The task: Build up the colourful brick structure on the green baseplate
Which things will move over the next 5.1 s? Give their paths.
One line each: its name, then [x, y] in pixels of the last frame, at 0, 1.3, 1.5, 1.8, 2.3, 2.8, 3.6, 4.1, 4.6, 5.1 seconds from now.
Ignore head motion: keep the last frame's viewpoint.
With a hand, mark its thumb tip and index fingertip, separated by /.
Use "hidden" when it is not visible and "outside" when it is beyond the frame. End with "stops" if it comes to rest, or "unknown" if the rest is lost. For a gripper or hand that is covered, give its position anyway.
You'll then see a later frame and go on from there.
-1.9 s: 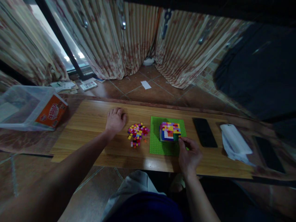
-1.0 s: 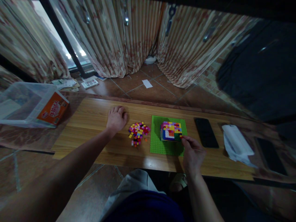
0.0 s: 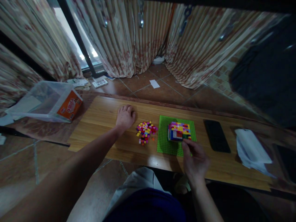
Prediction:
small orange brick: [153, 139] [191, 143] [190, 140] stops
small red brick: hidden hidden hidden hidden hidden hidden hidden hidden [152, 136] [187, 135]
right hand: [183, 144]/[181, 142] [193, 144]/[193, 144] [191, 142]/[191, 143] [190, 142]/[190, 143] [190, 141]/[190, 143] [193, 143]/[192, 143] [192, 136]/[189, 137] [157, 136]/[154, 134] [156, 136]/[151, 137] [190, 137]/[187, 135]

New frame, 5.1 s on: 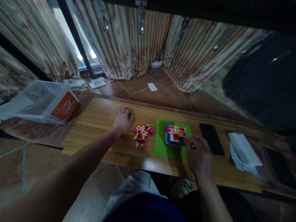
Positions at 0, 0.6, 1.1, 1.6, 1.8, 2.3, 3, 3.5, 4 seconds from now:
small red brick: hidden hidden hidden hidden hidden [151, 134] [156, 150] [185, 139] [181, 136]
right hand: [187, 140]/[184, 139] [186, 138]/[184, 138] [183, 138]/[186, 137] [191, 143]/[191, 142] [163, 149]/[160, 147] [153, 136]/[152, 134] [157, 150]/[156, 149] [186, 142]/[184, 140] [183, 138]/[182, 136]

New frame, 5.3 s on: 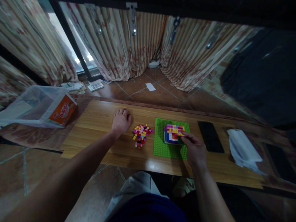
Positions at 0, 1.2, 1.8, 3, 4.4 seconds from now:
small dark red brick: hidden [150, 133] [179, 138] stops
right hand: [182, 137]/[183, 133] [153, 136]/[149, 132] [182, 141]/[179, 139] [180, 137]/[181, 134] [152, 139]/[147, 139]

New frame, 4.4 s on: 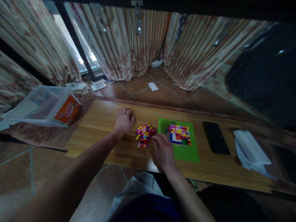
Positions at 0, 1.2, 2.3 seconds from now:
small dark brick: [152, 138] [189, 138] [187, 139]
right hand: [155, 140]/[150, 139] [192, 140]/[191, 137] [194, 138]/[194, 135]

